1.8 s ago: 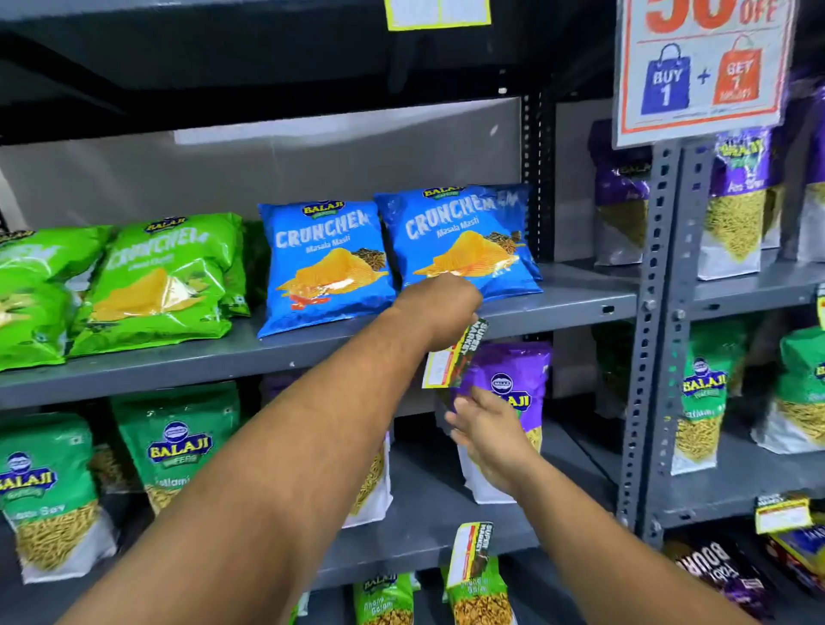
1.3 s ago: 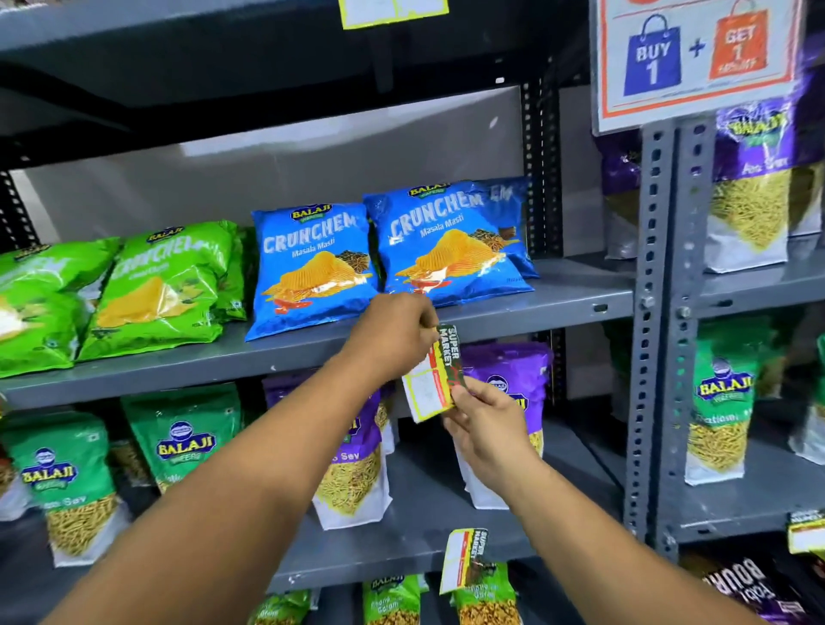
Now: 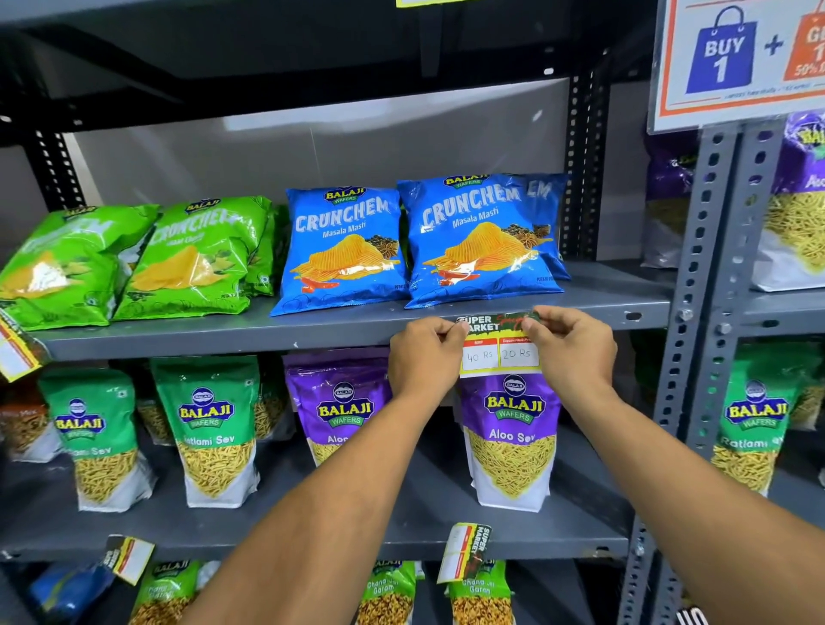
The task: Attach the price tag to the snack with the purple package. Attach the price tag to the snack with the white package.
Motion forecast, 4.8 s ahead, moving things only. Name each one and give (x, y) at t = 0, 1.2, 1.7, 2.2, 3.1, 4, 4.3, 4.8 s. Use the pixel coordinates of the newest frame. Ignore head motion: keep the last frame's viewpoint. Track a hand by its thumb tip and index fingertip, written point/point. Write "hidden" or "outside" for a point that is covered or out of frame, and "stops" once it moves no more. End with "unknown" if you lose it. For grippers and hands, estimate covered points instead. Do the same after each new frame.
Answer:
yellow supermarket price tag: (464, 552) (464, 552) (466, 553) (481, 592) (488, 570) stops
left hand: (463, 317)/(461, 340) (469, 524)/(462, 500) (473, 527)/(469, 534) (456, 583)/(450, 592) (459, 551)/(455, 563) (458, 540)/(435, 577) (397, 572)/(378, 610) (120, 600)/(95, 602)
right hand: (527, 316)/(533, 310) (497, 611)/(499, 602) (467, 586)/(463, 581) (511, 577)/(512, 573) (516, 551)/(518, 554) (513, 534)/(542, 555) (489, 574)/(515, 590) (291, 573)/(293, 563)

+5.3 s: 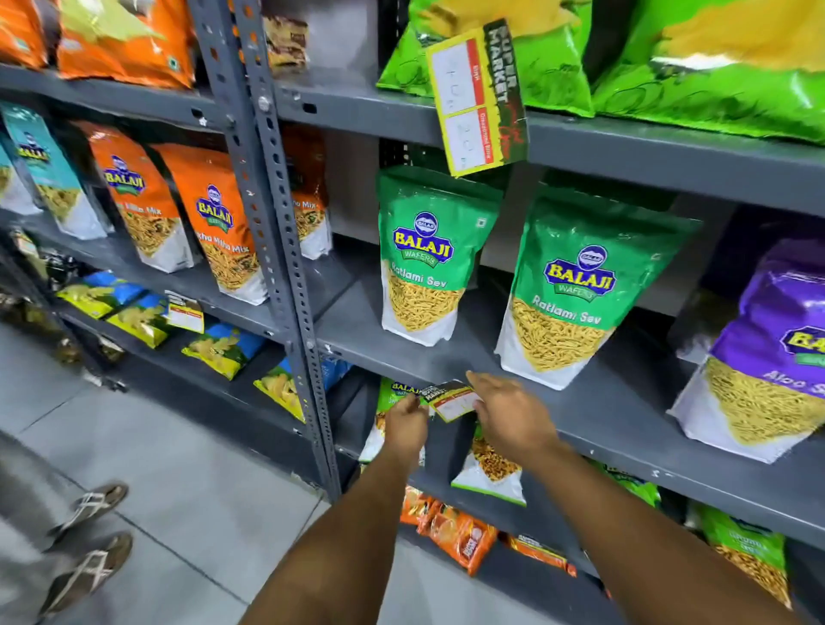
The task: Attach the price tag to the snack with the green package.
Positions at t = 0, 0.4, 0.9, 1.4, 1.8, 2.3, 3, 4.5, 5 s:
yellow supermarket price tag: (450, 398) (439, 415) (433, 411) (433, 396) stops
yellow supermarket price tag: (477, 99) (477, 99) (477, 99) (477, 99) (477, 99) (477, 99) (474, 103) (460, 196) (473, 182)
left hand: (423, 412)/(428, 403) (418, 404)/(422, 411) (417, 392)/(411, 403) (416, 382)/(403, 399) (418, 377)/(393, 375) (418, 374)/(407, 357) (453, 157)/(437, 152) (428, 147)/(429, 134) (440, 135)/(441, 128)
right hand: (480, 400)/(468, 369) (460, 406)/(455, 407) (464, 413)/(463, 421) (469, 405)/(464, 409) (467, 397)/(474, 400) (477, 373)/(490, 369) (514, 37)/outside (513, 180)/(523, 160) (532, 157)/(529, 161)

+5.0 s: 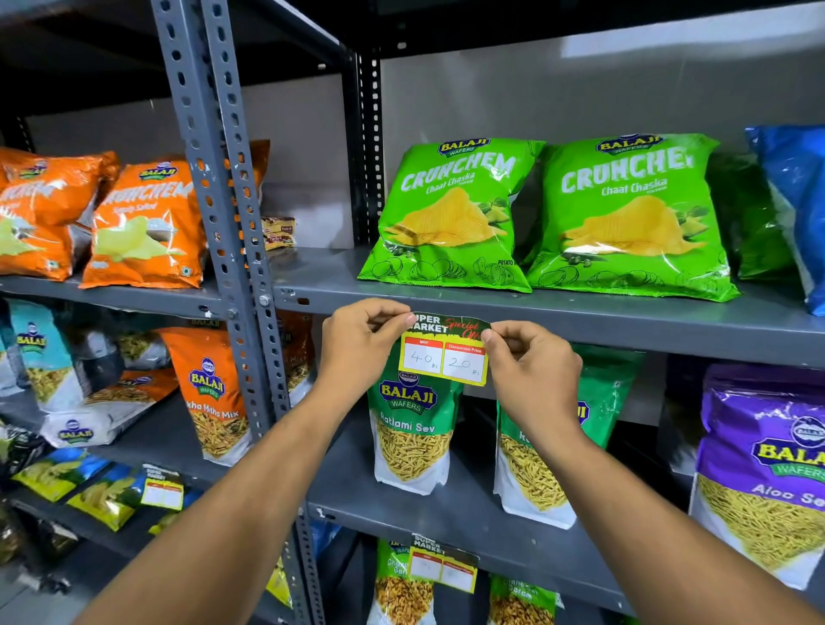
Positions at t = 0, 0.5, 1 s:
left hand: (413, 316)/(412, 311) (410, 306)/(414, 307) (411, 299)/(387, 300)
right hand: (489, 329)/(487, 331) (493, 314)/(492, 315) (489, 309)/(505, 321)

